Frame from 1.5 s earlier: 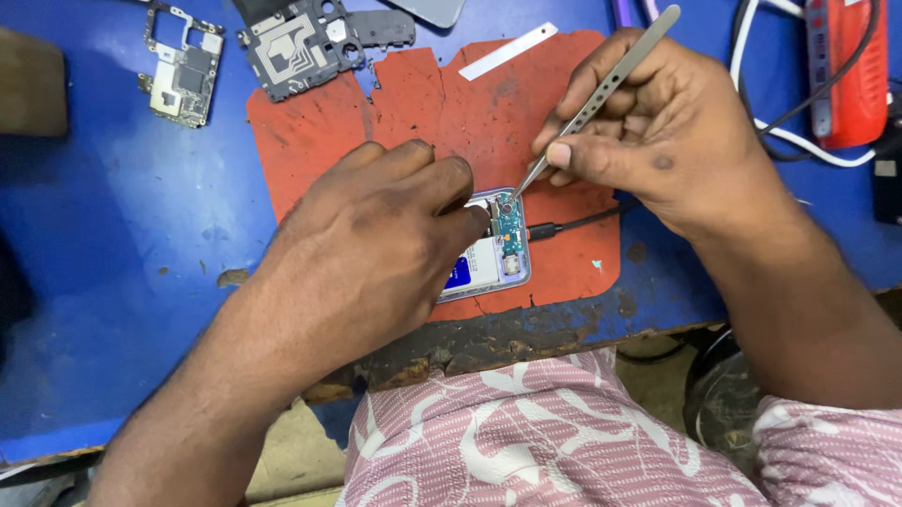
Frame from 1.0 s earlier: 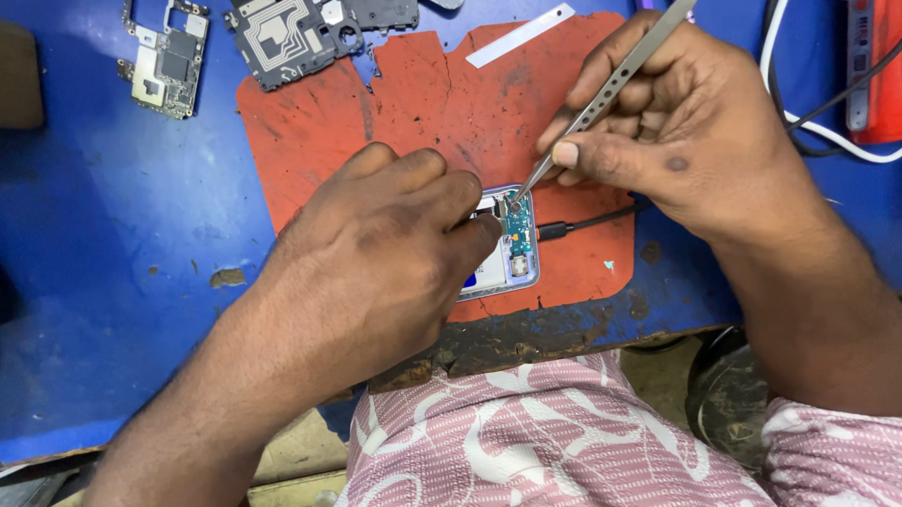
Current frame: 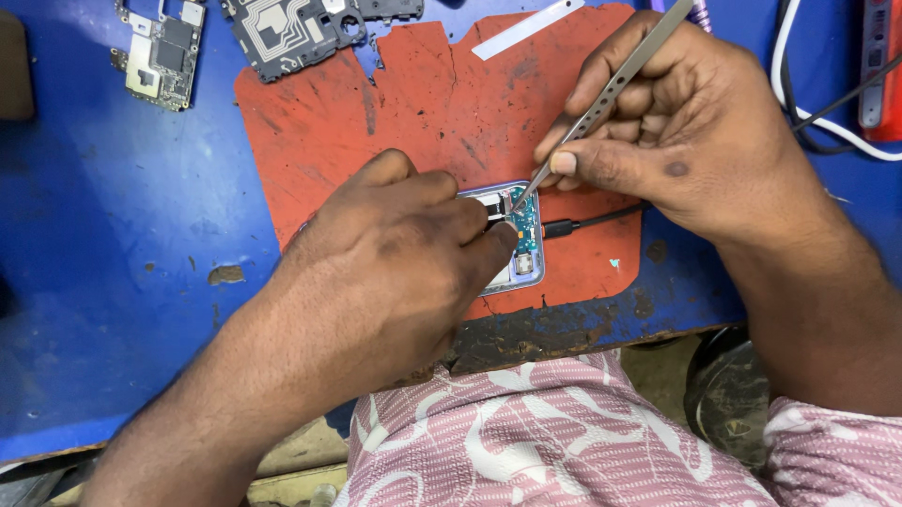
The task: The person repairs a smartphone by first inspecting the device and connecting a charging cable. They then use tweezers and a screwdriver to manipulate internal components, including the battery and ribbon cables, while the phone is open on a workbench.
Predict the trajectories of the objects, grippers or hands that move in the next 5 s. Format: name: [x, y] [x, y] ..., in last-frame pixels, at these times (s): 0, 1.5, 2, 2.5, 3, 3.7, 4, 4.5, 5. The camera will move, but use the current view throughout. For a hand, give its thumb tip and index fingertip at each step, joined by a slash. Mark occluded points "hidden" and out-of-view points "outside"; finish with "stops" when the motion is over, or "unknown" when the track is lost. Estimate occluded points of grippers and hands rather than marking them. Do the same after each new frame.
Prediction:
perforated metal tweezers: [606, 99] [597, 103] [602, 100] [603, 102] [593, 108] stops
left hand: [452, 298]/[484, 255] [450, 302]/[471, 262] [456, 300]/[459, 280] [458, 298]/[479, 259] [463, 292]/[497, 239] [463, 292]/[508, 226] [467, 290]/[508, 224] stops

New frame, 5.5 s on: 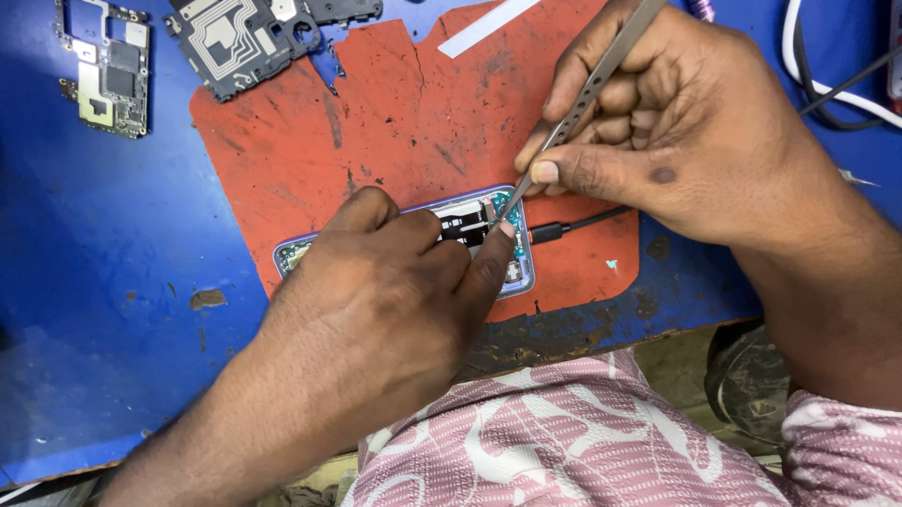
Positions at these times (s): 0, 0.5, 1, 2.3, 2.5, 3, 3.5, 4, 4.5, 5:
perforated metal tweezers: [581, 107] [593, 96] [590, 106] [599, 104] [594, 97] stops
right hand: [557, 155]/[571, 106] [567, 144]/[589, 89] [566, 155]/[586, 100] [568, 154]/[590, 92] [561, 145]/[582, 81] [556, 139]/[580, 79] stops

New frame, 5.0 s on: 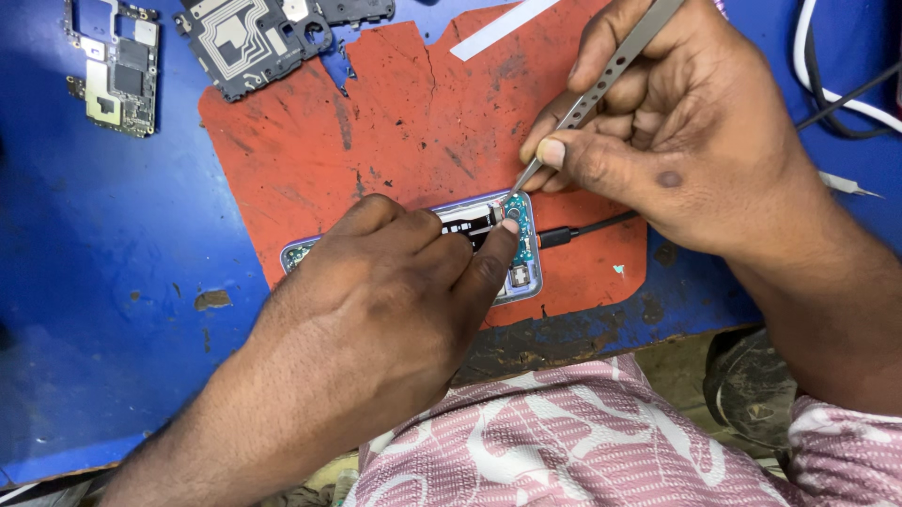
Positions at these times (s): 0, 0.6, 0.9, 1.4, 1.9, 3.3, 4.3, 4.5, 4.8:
perforated metal tweezers: [596, 90] [597, 90] [619, 78] [611, 83] [608, 89] [607, 92] [602, 93] [603, 87] [607, 86]
left hand: [459, 308]/[500, 227] [454, 300]/[497, 219] [452, 305]/[498, 220] [450, 303]/[495, 215] [444, 302]/[484, 208] [435, 319]/[490, 200] [440, 301]/[501, 213] [448, 292]/[500, 211] [460, 284]/[496, 214]
right hand: [561, 132]/[590, 72] [559, 137]/[590, 73] [589, 115]/[616, 54] [581, 119]/[610, 60] [579, 129]/[608, 62] [577, 129]/[609, 60] [568, 136]/[599, 65] [568, 138]/[597, 68] [568, 133]/[604, 58]

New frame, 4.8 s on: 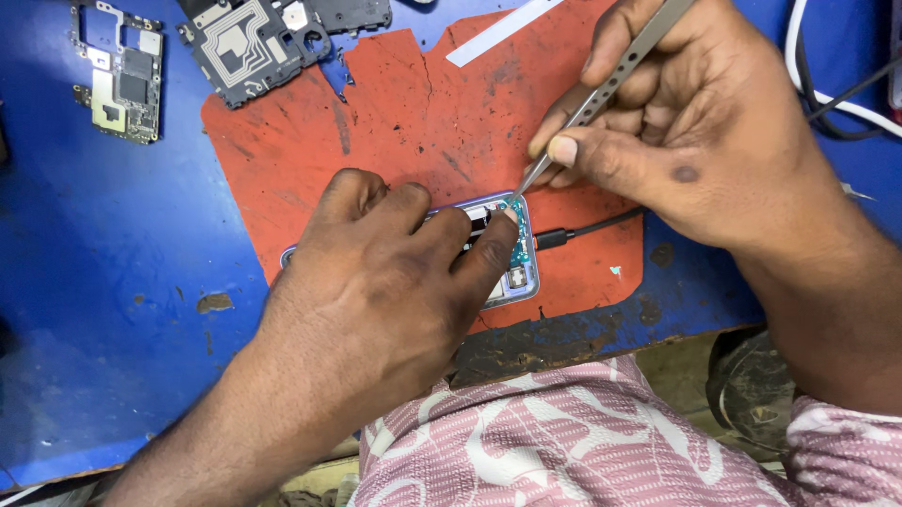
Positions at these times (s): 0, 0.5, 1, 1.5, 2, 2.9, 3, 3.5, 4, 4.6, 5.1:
opened smartphone: [479, 239] [479, 239] [479, 239] [479, 239] [479, 239] [479, 239] [479, 239] [412, 271] [410, 263] [423, 258] [390, 342]
perforated metal tweezers: [607, 90] [602, 95] [641, 79] [682, 48] [685, 62] [507, 110] [509, 108] [537, 99] stops
left hand: [464, 285]/[498, 216] [461, 284]/[500, 216] [450, 292]/[496, 212] [449, 274]/[503, 194] [445, 302]/[494, 215] [158, 226]/[153, 184] [93, 246]/[65, 220] [389, 349]/[347, 264] [368, 328]/[319, 245] [366, 286]/[321, 215] [342, 393]/[276, 305]
right hand: [570, 136]/[604, 64] [565, 141]/[599, 74] [625, 100]/[671, 36] [724, 64]/[699, 65] [689, 75]/[674, 81] [560, 130]/[517, 108] [552, 145]/[521, 108] [472, 344]/[438, 309] [447, 302]/[443, 268] [468, 265]/[467, 199] [469, 339]/[450, 338]

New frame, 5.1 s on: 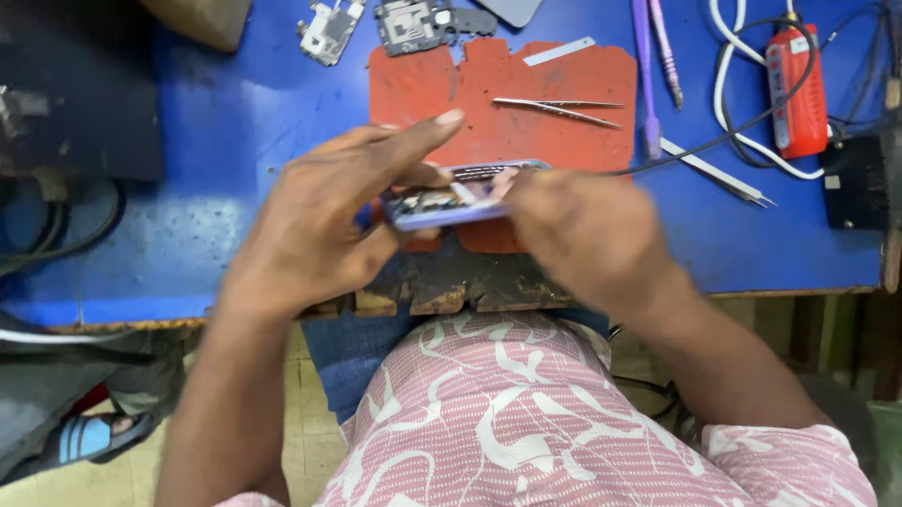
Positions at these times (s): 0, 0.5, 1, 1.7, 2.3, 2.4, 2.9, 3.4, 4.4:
opened smartphone: [465, 197] [485, 205] [507, 138] stops
pink-purple precision screwdriver: [664, 46] [664, 46] [673, 3] [601, 12] [643, 28] [641, 31] [641, 46] [628, 73] [604, 181]
left hand: [425, 228]/[442, 101] [419, 178]/[455, 83] outside outside [509, 70]/[521, 28] [524, 84]/[530, 41] [532, 80]/[512, 64] [526, 84]/[506, 67] [504, 168]/[525, 167]
right hand: [516, 210]/[515, 183] [508, 271]/[492, 237] [711, 9]/outside [588, 11]/outside [614, 18]/outside [620, 20]/outside [615, 39]/outside [594, 70]/[669, 16] [587, 168]/[614, 151]

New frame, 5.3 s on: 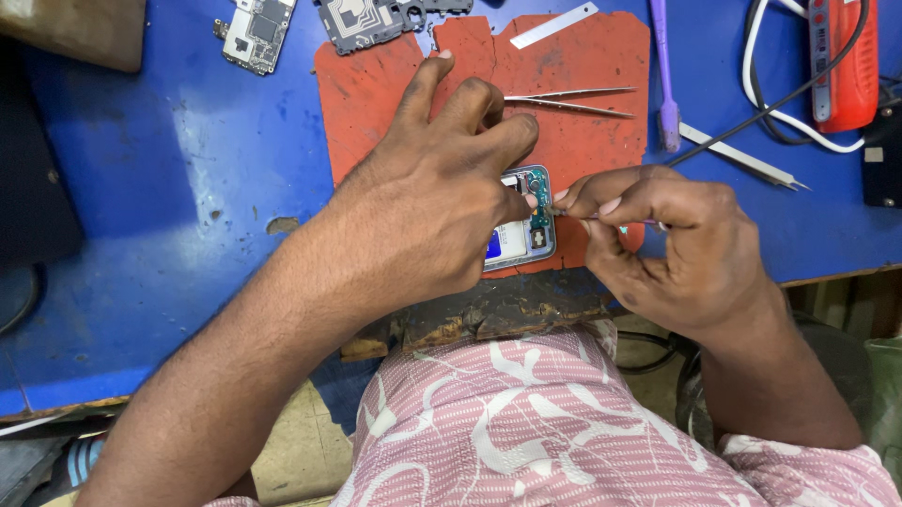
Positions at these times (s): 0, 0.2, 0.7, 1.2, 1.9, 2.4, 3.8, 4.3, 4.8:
pink-purple precision screwdriver: [606, 217] [606, 217] [606, 216] [581, 206] [574, 211] [577, 207] hidden [648, 11] [559, 179]
black loudspeaker module: hidden hidden hidden hidden hidden hidden hidden [554, 80] [552, 238]
left hand: [485, 221]/[511, 214] [485, 221]/[512, 213] [488, 220]/[515, 212] [486, 224]/[513, 213] [483, 223]/[515, 211] [487, 224]/[523, 211] [375, 28]/outside [415, 60]/[446, 9] [498, 130]/[529, 89]
right hand: [586, 214]/[620, 206] [585, 214]/[620, 204] [584, 212]/[613, 209] [567, 224]/[602, 204] [568, 235]/[597, 216] [567, 231]/[593, 206] unknown

